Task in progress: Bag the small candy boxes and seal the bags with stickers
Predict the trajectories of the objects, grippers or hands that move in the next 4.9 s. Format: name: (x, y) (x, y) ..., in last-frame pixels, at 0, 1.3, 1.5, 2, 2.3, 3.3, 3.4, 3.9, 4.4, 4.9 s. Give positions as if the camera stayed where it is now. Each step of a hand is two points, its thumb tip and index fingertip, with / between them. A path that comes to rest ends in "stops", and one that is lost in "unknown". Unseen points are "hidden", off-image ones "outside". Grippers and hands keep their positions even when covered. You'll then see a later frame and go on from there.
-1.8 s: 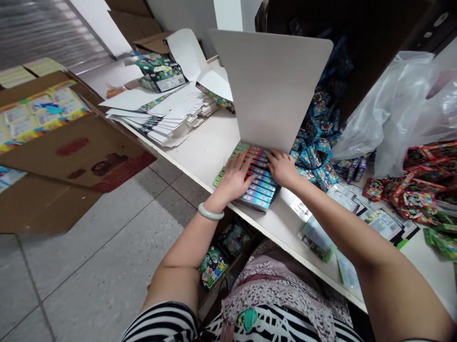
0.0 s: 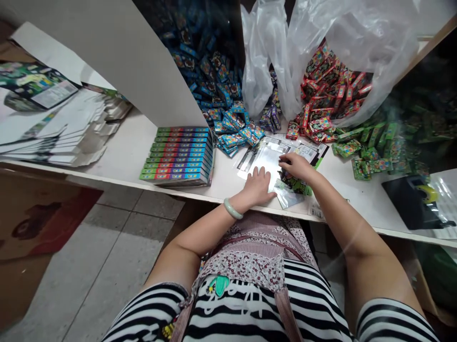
printed black and green candy bag: (266, 166) (264, 186) (267, 181) (263, 177) (274, 168) (270, 208) (270, 210) (267, 210) (267, 210) (263, 212)
left hand: (276, 194)/(270, 176) (255, 187)/(261, 180) (258, 187)/(261, 172) (252, 171)/(256, 166) (261, 181)/(262, 176) (266, 196)/(264, 182) (266, 191)/(262, 184) (263, 184)/(258, 186) (267, 184)/(263, 184) (265, 187)/(262, 190)
right hand: (280, 164)/(278, 159) (269, 185)/(270, 190) (274, 186)/(267, 186) (271, 186)/(272, 166) (279, 174)/(284, 176) (288, 195)/(280, 189) (288, 191)/(279, 190) (283, 188)/(283, 184) (277, 186)/(281, 185) (275, 190)/(280, 192)

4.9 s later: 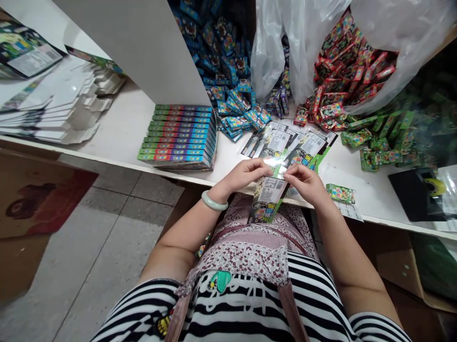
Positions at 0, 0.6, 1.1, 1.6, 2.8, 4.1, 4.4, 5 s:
printed black and green candy bag: (268, 198) (281, 195) (280, 199) (283, 197) (282, 198) (270, 161) (277, 167) (265, 159)
left hand: (272, 171)/(268, 175) (275, 171)/(273, 167) (275, 176)/(272, 172) (276, 173)/(272, 169) (285, 174)/(278, 172) (245, 152)/(235, 145) (273, 192)/(275, 150) (266, 174)/(267, 140)
right hand: (282, 175)/(286, 178) (296, 170)/(294, 169) (323, 167)/(320, 156) (339, 167)/(341, 169) (283, 167)/(289, 169) (304, 170)/(301, 158) (299, 167)/(295, 159) (379, 153)/(402, 149)

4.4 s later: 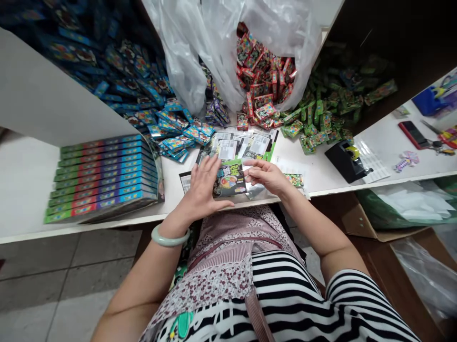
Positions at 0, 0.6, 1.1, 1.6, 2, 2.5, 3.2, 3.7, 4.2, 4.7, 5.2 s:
printed black and green candy bag: (227, 179) (215, 174) (212, 177) (209, 174) (216, 177) (225, 188) (224, 180) (222, 181) (225, 181) (228, 184) (228, 189)
small green candy box: hidden (324, 142) (293, 145) (255, 159) (244, 159) (247, 184) (246, 174) (245, 173) (247, 173) (247, 178) (246, 184)
left hand: (233, 203)/(220, 163) (222, 188)/(210, 156) (221, 189)/(206, 156) (219, 192)/(201, 158) (222, 196)/(210, 159) (225, 203)/(223, 167) (227, 199)/(221, 166) (229, 201)/(219, 164) (230, 202)/(221, 166) (229, 203)/(225, 169) (233, 207)/(227, 169)
right hand: (246, 173)/(242, 166) (313, 138)/(327, 131) (296, 136)/(298, 135) (253, 168)/(253, 146) (250, 173)/(241, 150) (255, 192)/(238, 179) (252, 185)/(239, 170) (249, 185)/(238, 167) (250, 184)/(243, 167) (247, 192)/(244, 175) (247, 199)/(240, 178)

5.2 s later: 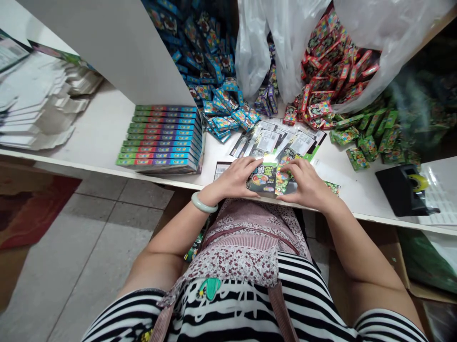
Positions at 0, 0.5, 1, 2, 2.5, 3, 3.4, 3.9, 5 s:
printed black and green candy bag: (261, 179) (263, 172) (257, 166) (258, 163) (259, 167) (263, 174) (261, 164) (251, 158) (251, 161)
small red candy box: hidden hidden (318, 110) (291, 151) (284, 167) (286, 178) (275, 161) hidden hidden
left hand: (260, 198)/(266, 159) (262, 192)/(264, 154) (259, 183)/(258, 154) (258, 182)/(258, 150) (259, 186)/(262, 152) (262, 194)/(268, 159) (263, 184)/(259, 148) (256, 177)/(249, 142) (253, 181)/(251, 146)
right hand: (278, 195)/(278, 172) (270, 187)/(269, 176) (314, 113)/(327, 102) (285, 162)/(294, 139) (291, 181)/(276, 159) (294, 189)/(279, 172) (279, 172)/(274, 155) (263, 130)/(259, 120) (289, 131)/(289, 122)

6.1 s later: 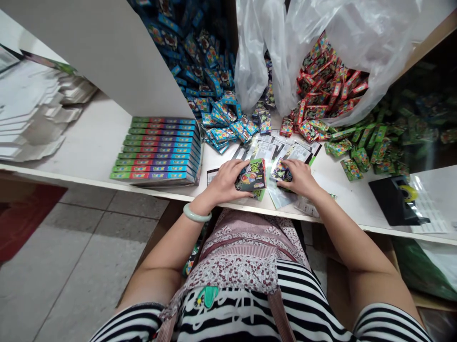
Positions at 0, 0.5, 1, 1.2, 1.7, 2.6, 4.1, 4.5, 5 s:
printed black and green candy bag: (251, 176) (255, 184) (254, 184) (254, 182) (257, 185) (258, 187) (259, 191) (258, 183) (251, 181)
small purple candy box: (281, 172) (282, 187) (277, 196) (282, 195) (281, 196) (284, 187) (279, 194) (272, 183) hidden
left hand: (252, 196)/(250, 162) (255, 205)/(258, 169) (256, 203)/(258, 169) (254, 201)/(255, 167) (258, 205)/(260, 171) (258, 209)/(262, 171) (259, 210)/(264, 174) (262, 204)/(261, 167) (256, 204)/(253, 163)
right hand: (277, 182)/(280, 161) (287, 201)/(273, 177) (283, 211)/(274, 169) (291, 207)/(279, 166) (283, 205)/(275, 166) (288, 199)/(274, 171) (282, 205)/(269, 187) (270, 196)/(268, 171) (259, 147)/(259, 141)

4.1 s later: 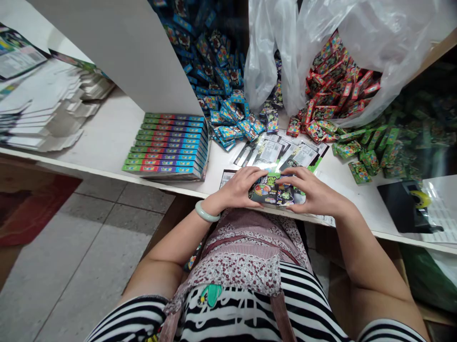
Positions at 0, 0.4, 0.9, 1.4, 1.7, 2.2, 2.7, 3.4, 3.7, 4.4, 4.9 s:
printed black and green candy bag: (264, 189) (263, 181) (256, 179) (251, 180) (249, 179) (258, 172) (264, 179) (265, 173) (265, 170) (274, 210) (273, 216)
small purple candy box: (284, 193) (277, 181) hidden hidden hidden hidden hidden hidden hidden hidden hidden
small blue candy box: hidden (249, 129) (249, 129) (246, 124) (261, 126) (302, 161) (289, 172) (284, 167) hidden hidden hidden
left hand: (263, 208)/(269, 172) (266, 202)/(266, 166) (261, 201)/(259, 161) (256, 201)/(254, 161) (254, 200)/(252, 162) (261, 191)/(259, 157) (263, 197)/(266, 163) (269, 195)/(262, 159) (269, 187)/(259, 155) (269, 191)/(263, 168) (270, 188)/(269, 185)
right hand: (287, 204)/(274, 185) (275, 194)/(274, 169) (265, 146)/(266, 139) (252, 134)/(251, 131) (265, 127)/(267, 138) (300, 168)/(310, 148) (289, 177)/(293, 165) (279, 168)/(288, 165) (272, 178)/(274, 172) (287, 192)/(296, 179) (294, 189)/(290, 192)

